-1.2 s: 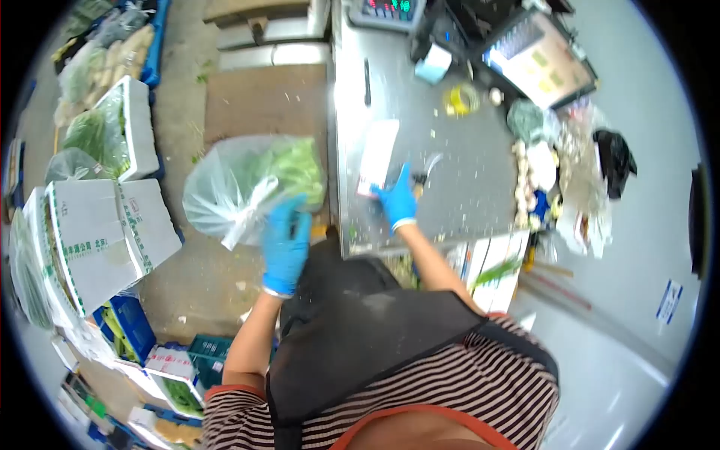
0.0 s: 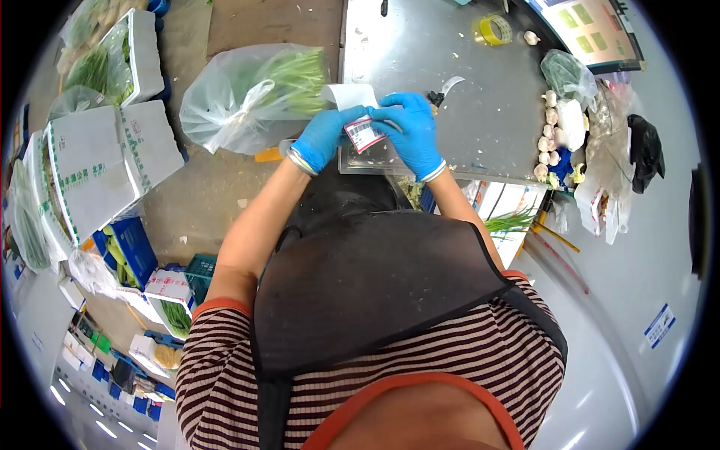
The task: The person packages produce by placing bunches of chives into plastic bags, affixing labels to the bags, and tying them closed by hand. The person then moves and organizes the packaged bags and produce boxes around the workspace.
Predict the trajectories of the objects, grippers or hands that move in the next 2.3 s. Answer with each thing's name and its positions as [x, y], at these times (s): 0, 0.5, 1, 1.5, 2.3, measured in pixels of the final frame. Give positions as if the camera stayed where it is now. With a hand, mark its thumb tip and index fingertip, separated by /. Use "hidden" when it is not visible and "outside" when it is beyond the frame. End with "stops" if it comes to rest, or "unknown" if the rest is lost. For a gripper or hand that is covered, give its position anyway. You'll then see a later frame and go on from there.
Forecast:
clear plastic bag of chives: [257, 97] [257, 97] [257, 97] [257, 97] [213, 100]
printed sticker label: [363, 134] [292, 150] [282, 63] hidden hidden
white label backing strip: [353, 101] [282, 128] [208, 224] [210, 256] [199, 274]
left hand: [360, 110]/[366, 110] [292, 134]/[305, 130] [206, 230]/[213, 231] [214, 256]/[217, 252] [198, 273]/[201, 269]
right hand: [377, 123]/[375, 111] [303, 147]/[297, 143] [281, 64]/[294, 54] [263, 96]/[257, 66] [192, 53]/[195, 57]

